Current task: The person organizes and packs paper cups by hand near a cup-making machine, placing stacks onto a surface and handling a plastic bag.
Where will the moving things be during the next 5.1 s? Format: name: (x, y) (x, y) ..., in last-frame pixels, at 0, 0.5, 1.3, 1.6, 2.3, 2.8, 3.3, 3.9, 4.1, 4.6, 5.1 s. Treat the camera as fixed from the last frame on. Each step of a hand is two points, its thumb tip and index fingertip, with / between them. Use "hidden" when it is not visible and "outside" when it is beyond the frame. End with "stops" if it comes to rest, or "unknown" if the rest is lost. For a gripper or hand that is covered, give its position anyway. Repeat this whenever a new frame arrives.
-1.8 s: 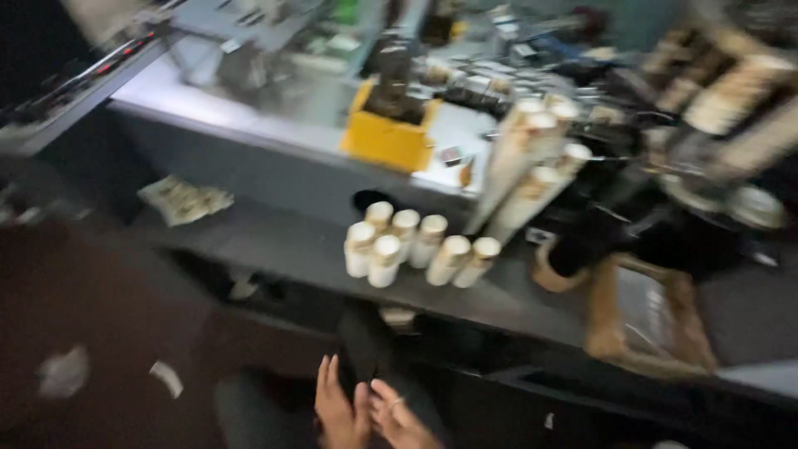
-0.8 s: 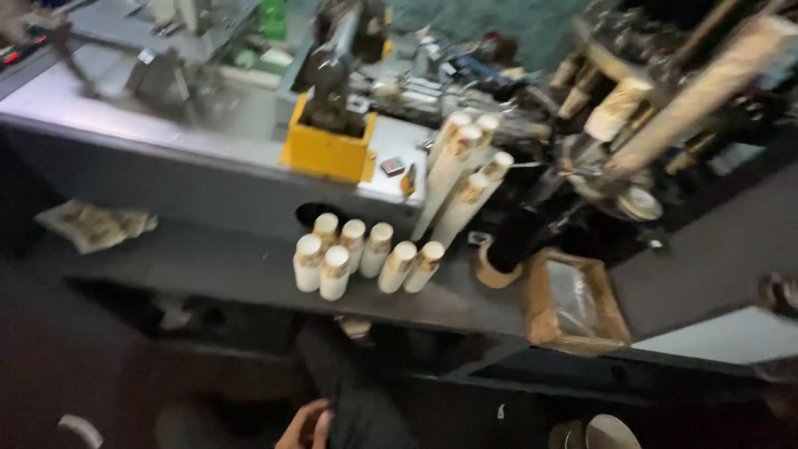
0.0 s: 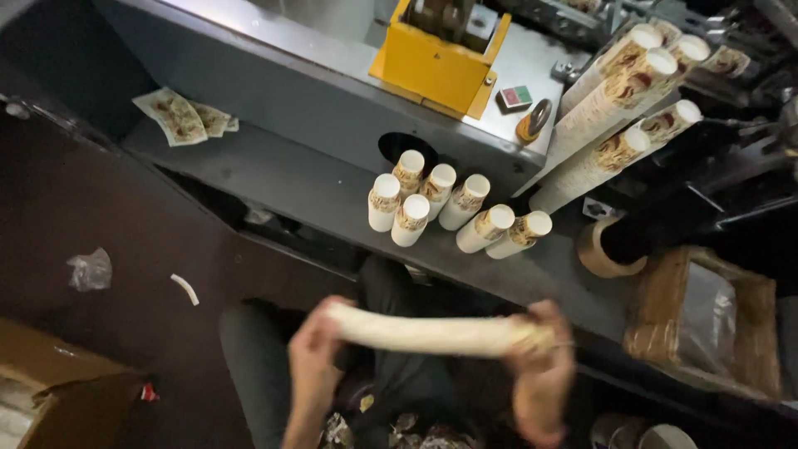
stack of printed paper cups: (439, 334) (544, 255) (485, 217) (496, 221) (503, 268) (491, 240) (471, 235) stops
stack of printed paper cups: (589, 172) (589, 172) (589, 172) (589, 172) (589, 172) (589, 172) (589, 172) (587, 164) (616, 155) (539, 253) (567, 255)
left hand: (338, 319)/(344, 298) (479, 283)/(475, 240) (450, 253)/(419, 233) (451, 248)/(420, 230) (457, 279)/(437, 256) (475, 262)/(448, 239) (468, 293)/(447, 264) (518, 290)/(500, 252) (519, 282)/(502, 246) (508, 284)/(484, 250) (502, 273)/(476, 252)
right hand: (509, 346)/(529, 308) (540, 264)/(610, 228) (435, 249)/(447, 225) (438, 241)/(453, 213) (479, 277)/(526, 245) (461, 249)/(496, 217) (536, 283)/(577, 264) (616, 156)/(661, 140) (592, 168)/(655, 153) (502, 270)/(526, 239) (505, 260)/(543, 224)

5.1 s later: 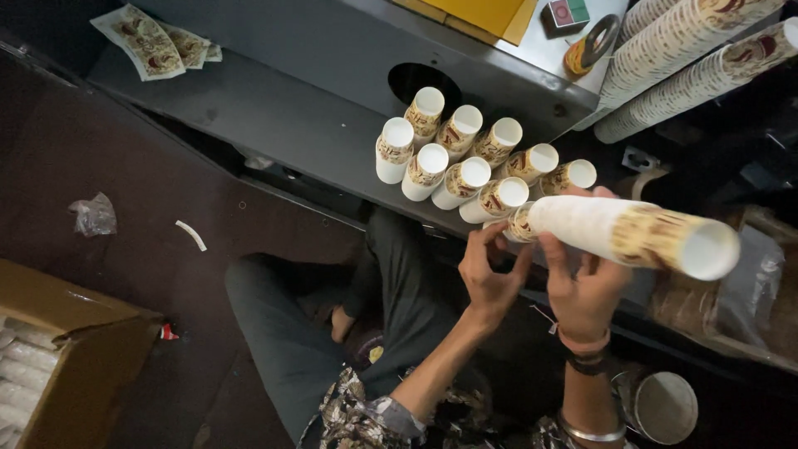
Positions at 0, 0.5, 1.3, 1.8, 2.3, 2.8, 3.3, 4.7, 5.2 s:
stack of printed paper cups: (617, 232) (668, 227) (590, 232) (618, 227) (658, 218) (600, 203) stops
short stack of printed paper cups: hidden hidden (542, 243) (562, 239) stops
bunch of clear plastic bags: (751, 281) (751, 281) (751, 281) (751, 281) (751, 281) (751, 281) (751, 281) (757, 257) outside
left hand: (530, 246)/(502, 221) (482, 291)/(479, 278) (484, 292)/(485, 285) (485, 291)/(486, 285) (485, 292)/(487, 285) (425, 294)/(426, 285) (354, 300)/(327, 261) (346, 286)/(339, 280) (345, 289)/(340, 282)
right hand: (541, 238)/(592, 195) (573, 237)/(627, 203) (547, 251)/(586, 218) (580, 244)/(625, 207) (619, 229)/(667, 210) (584, 292)/(576, 288) unknown

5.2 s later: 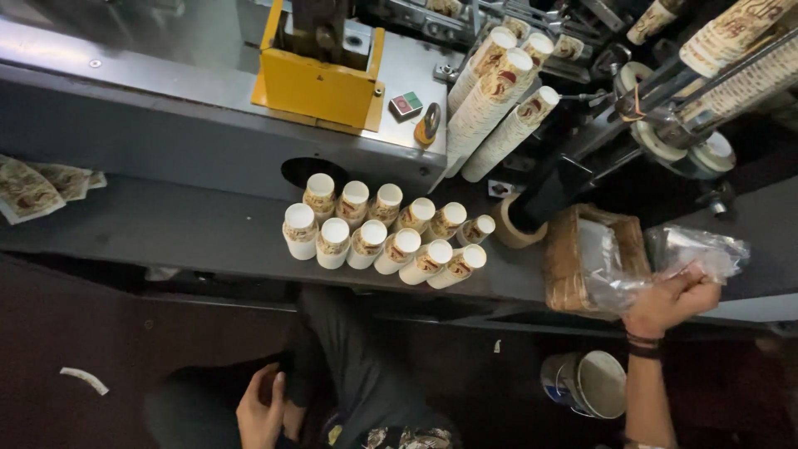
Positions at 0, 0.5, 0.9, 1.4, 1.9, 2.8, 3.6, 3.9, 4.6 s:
bunch of clear plastic bags: (692, 256) (328, 384) (288, 401) (219, 418) (316, 398) (302, 406) (290, 409) (296, 403) (380, 395)
left hand: (280, 373)/(274, 368) (356, 392)/(351, 374) (271, 384)/(282, 366) (224, 397)/(235, 392) (343, 405)/(333, 385) (333, 397)/(317, 369) (317, 407)/(316, 390) (315, 404)/(328, 395) (396, 421)/(396, 418)
right hand: (690, 269)/(680, 276) (352, 389)/(336, 385) (322, 416)/(314, 416) (326, 437)/outside (334, 350)/(318, 351) (375, 338)/(367, 360) (333, 385)/(318, 388) (345, 368)/(342, 375) (424, 403)/(423, 401)

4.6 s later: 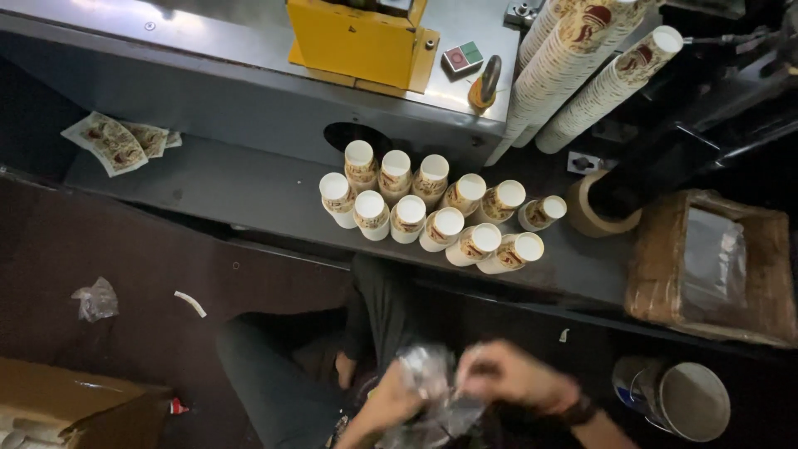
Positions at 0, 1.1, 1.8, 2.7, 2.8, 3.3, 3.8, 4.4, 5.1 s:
short stack of printed paper cups: (474, 244) (474, 244) (474, 244) (474, 244) (474, 244) (474, 244) (474, 244) (474, 244) (483, 270)
short stack of printed paper cups: (511, 253) (400, 381) outside hidden hidden hidden hidden hidden hidden
bunch of clear plastic bags: (424, 374) (370, 374) outside (359, 370) (368, 377) (351, 373) (346, 372) (411, 392) (414, 277)
left hand: (438, 403)/(439, 399) (387, 392)/(389, 369) outside (366, 379)/(365, 360) (377, 385)/(377, 368) (372, 396)/(367, 370) (385, 445)/(392, 436) (404, 409)/(406, 385) (467, 271)/(464, 268)
right hand: (469, 392)/(469, 389) (432, 327)/(427, 333) (450, 307)/(440, 307) (369, 362)/(364, 350) (384, 350)/(379, 345) (424, 371)/(424, 370) (377, 366)/(364, 359) (415, 406)/(401, 402) (508, 246)/(508, 238)

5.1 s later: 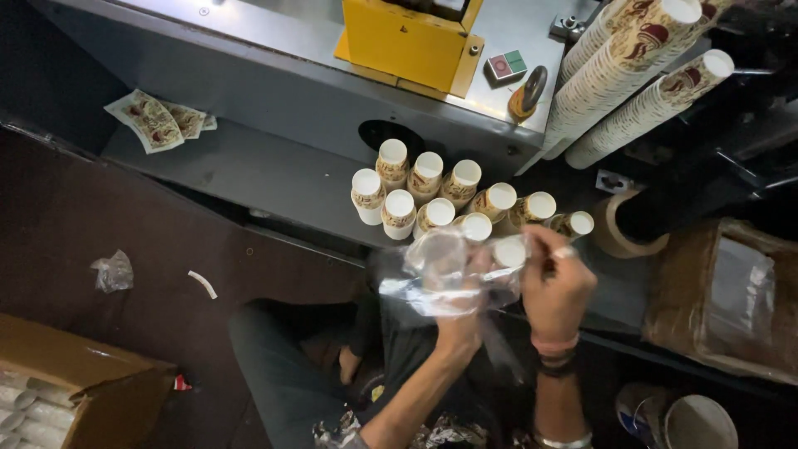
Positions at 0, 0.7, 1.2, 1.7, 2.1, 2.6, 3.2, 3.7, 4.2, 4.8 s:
stack of printed paper cups: (470, 231) (470, 231) (470, 231) (470, 231) (470, 231) (470, 231) (470, 231) (470, 231) (470, 231) (451, 322)
short stack of printed paper cups: (501, 261) (364, 410) hidden hidden hidden hidden hidden hidden hidden hidden
bunch of clear plastic bags: (430, 262) (350, 377) (341, 378) (329, 380) (359, 366) (341, 379) (327, 358) (346, 357) (379, 324) (406, 292)
left hand: (485, 259)/(481, 257) (372, 396)/(374, 367) unknown
right hand: (529, 239)/(529, 231) (386, 355)/(379, 380) (375, 355)/(372, 366) (353, 377)/(347, 362) (382, 356)/(381, 369) (388, 349)/(390, 353) (369, 355)/(360, 348) (389, 371)/(389, 388) (451, 343)/(448, 345) (453, 296)/(461, 278)

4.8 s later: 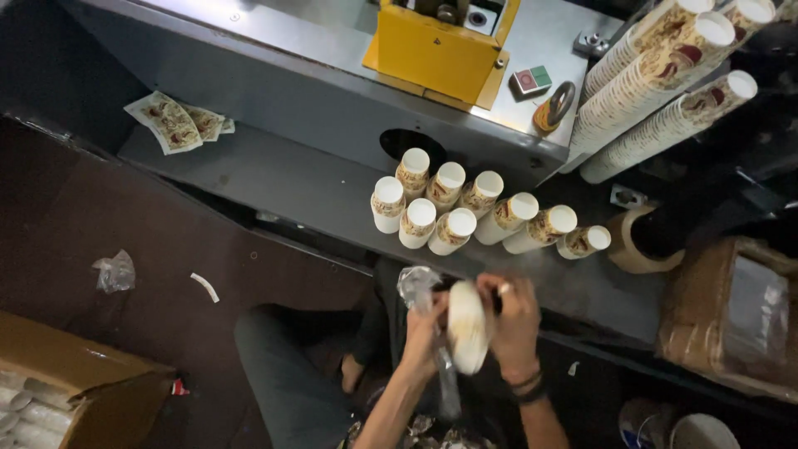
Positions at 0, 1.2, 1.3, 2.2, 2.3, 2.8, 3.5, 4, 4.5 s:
bunch of clear plastic bags: (420, 293) hidden hidden (349, 375) (346, 357) (321, 368) (359, 363) (409, 380) (377, 240)
right hand: (469, 298)/(478, 281) (409, 335)/(411, 337) (402, 337)/(398, 337) (398, 364)/(395, 380) (412, 368)/(410, 391) (404, 335)/(391, 337) (423, 340)/(418, 365) (430, 404)/(427, 399) (471, 219)/(470, 207)

